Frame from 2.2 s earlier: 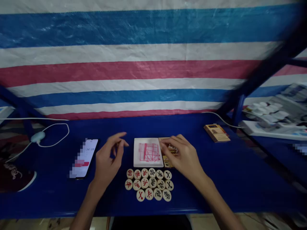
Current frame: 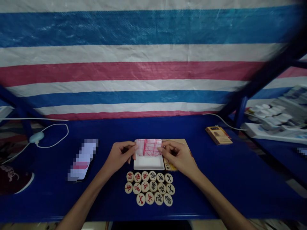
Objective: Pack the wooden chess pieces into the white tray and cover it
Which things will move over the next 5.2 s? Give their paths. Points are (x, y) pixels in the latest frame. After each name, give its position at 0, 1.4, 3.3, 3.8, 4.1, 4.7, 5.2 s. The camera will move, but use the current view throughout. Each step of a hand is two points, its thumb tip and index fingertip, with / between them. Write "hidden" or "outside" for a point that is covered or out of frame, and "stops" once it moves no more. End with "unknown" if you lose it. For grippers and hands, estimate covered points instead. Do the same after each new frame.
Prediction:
round wooden piece, red character: (129, 188) (129, 188) (129, 188) (129, 188) (129, 188) (127, 188) (139, 160)
round wooden piece, black character: (170, 188) (170, 188) (170, 188) (170, 188) (170, 188) (172, 189) (160, 163)
left hand: (139, 146)/(139, 152) (136, 146)/(142, 149) (107, 164)/(113, 172) (114, 184)/(118, 180) (126, 192)/(127, 181) (123, 192)/(125, 184) (139, 162)/(140, 157)

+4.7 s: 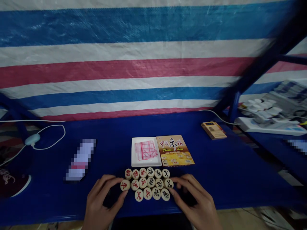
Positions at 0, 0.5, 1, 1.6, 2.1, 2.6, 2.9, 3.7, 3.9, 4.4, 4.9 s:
round wooden piece, red character: (125, 185) (136, 157) (136, 161) stops
round wooden piece, black character: (169, 184) (157, 160) stops
round wooden piece, red character: (128, 173) (128, 173) (128, 173) (128, 173) (128, 173) (126, 174) (136, 160) (142, 162) (141, 157) (143, 161) (142, 162)
round wooden piece, black character: (166, 173) (166, 173) (166, 173) (166, 173) (166, 173) (167, 174) (157, 161) (151, 163) (152, 158) (150, 161) (149, 162)
left hand: (121, 189)/(123, 181) (136, 160)/(137, 155) (136, 160)/(140, 158) (136, 160)/(139, 159) (122, 173)/(125, 167) (123, 178)/(124, 170) (134, 165)/(135, 157) (138, 166)/(142, 158) (138, 161)/(141, 154) (136, 162)/(141, 156) (129, 161)/(136, 158)
right hand: (174, 191)/(172, 182) (160, 161)/(159, 156) (158, 163)/(149, 155) (167, 169)/(159, 156) (175, 178)/(170, 166) (170, 180)/(169, 171) (160, 166)/(158, 158) (156, 169)/(152, 159) (156, 163)/(152, 153) (157, 166)/(149, 155) (163, 165)/(155, 154)

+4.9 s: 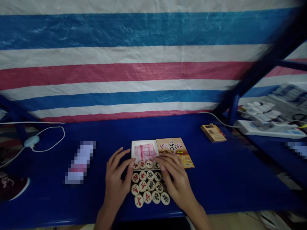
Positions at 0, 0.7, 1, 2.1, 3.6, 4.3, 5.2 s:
round wooden piece, red character: (127, 189) (127, 189) (127, 188) (141, 150) (141, 157) stops
round wooden piece, black character: (166, 188) (166, 188) (166, 187) (156, 153) (149, 157) stops
round wooden piece, red character: (128, 177) (128, 177) (128, 177) (128, 177) (128, 177) (128, 177) (121, 180)
round wooden piece, black character: (165, 177) (165, 177) (165, 177) (165, 177) (165, 177) (165, 177) (171, 181)
left hand: (129, 165)/(136, 161) (122, 197)/(125, 185) (124, 193)/(124, 184) (138, 154)/(140, 147) (139, 156)/(142, 152) (120, 178)/(127, 171) (121, 184)/(122, 175)
right hand: (163, 168)/(155, 158) (178, 203)/(172, 190) (180, 200)/(169, 185) (161, 160)/(158, 152) (153, 157)/(149, 154) (174, 181)/(167, 173) (174, 187)/(170, 176)

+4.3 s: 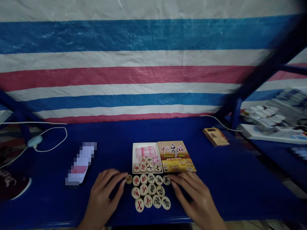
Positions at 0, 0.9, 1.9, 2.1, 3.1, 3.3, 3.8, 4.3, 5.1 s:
round wooden piece, red character: (129, 180) (122, 183) (140, 165) (136, 159) stops
round wooden piece, black character: (166, 180) (172, 185) (153, 167) (155, 159) stops
round wooden piece, red character: (140, 205) (140, 205) (140, 205) (140, 205) (140, 205) (140, 205) (140, 205) (137, 195) (141, 152)
round wooden piece, black character: (166, 203) (166, 203) (166, 203) (166, 203) (166, 203) (166, 203) (166, 203) (167, 192) (149, 154)
left hand: (121, 180)/(128, 173) (122, 186)/(123, 177) (138, 170)/(139, 160) (137, 161)/(137, 154) (135, 161)/(136, 154) (133, 161)/(135, 154) (136, 212)/(131, 201) (132, 199)/(135, 188) (140, 156)/(142, 148)
right hand: (176, 185)/(169, 176) (175, 191)/(172, 180) (156, 173)/(153, 163) (158, 162)/(156, 154) (162, 165)/(156, 159) (164, 165)/(158, 159) (169, 213)/(169, 199) (169, 198)/(167, 186) (152, 160)/(147, 149)

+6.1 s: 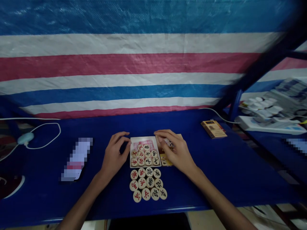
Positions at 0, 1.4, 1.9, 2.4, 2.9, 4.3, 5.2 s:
round wooden piece, red character: (137, 196) (124, 189) (141, 152) (142, 152) (141, 151) (134, 148) (134, 148)
round wooden piece, black character: (163, 194) (168, 182) (150, 151) (149, 150) (149, 150) (153, 148) (153, 148)
left hand: (129, 143)/(131, 143) (122, 195)/(124, 184) (141, 155)/(143, 145) (142, 157)/(143, 148) (142, 156)/(140, 148) (130, 143)/(134, 140) (131, 191)/(129, 182)
right hand: (162, 139)/(154, 136) (171, 188)/(169, 177) (151, 156)/(149, 146) (151, 156)/(148, 146) (151, 157)/(147, 146) (156, 147)/(147, 138) (167, 191)/(163, 179)

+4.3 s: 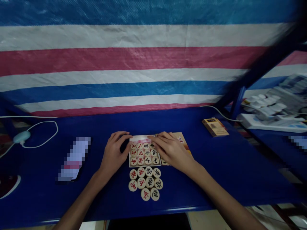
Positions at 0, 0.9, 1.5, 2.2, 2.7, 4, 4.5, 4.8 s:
round wooden piece, red character: (133, 185) (133, 185) (132, 187) (139, 144) (139, 138) (139, 141) hidden hidden
round wooden piece, black character: (158, 183) (158, 183) (163, 183) (147, 143) (147, 137) (147, 140) stops
left hand: (130, 142)/(133, 139) (131, 191)/(128, 182) (126, 190)/(129, 182) (138, 148)/(138, 142) (137, 142)/(139, 136) (138, 141)/(140, 139) (135, 137)/(136, 132) (137, 139)/(139, 138)
right hand: (156, 146)/(147, 136) (167, 191)/(164, 179) (168, 190)/(165, 179) (151, 150)/(149, 141) (151, 140)/(149, 135) (150, 144)/(144, 141) (152, 141)/(148, 138) (151, 142)/(147, 140)

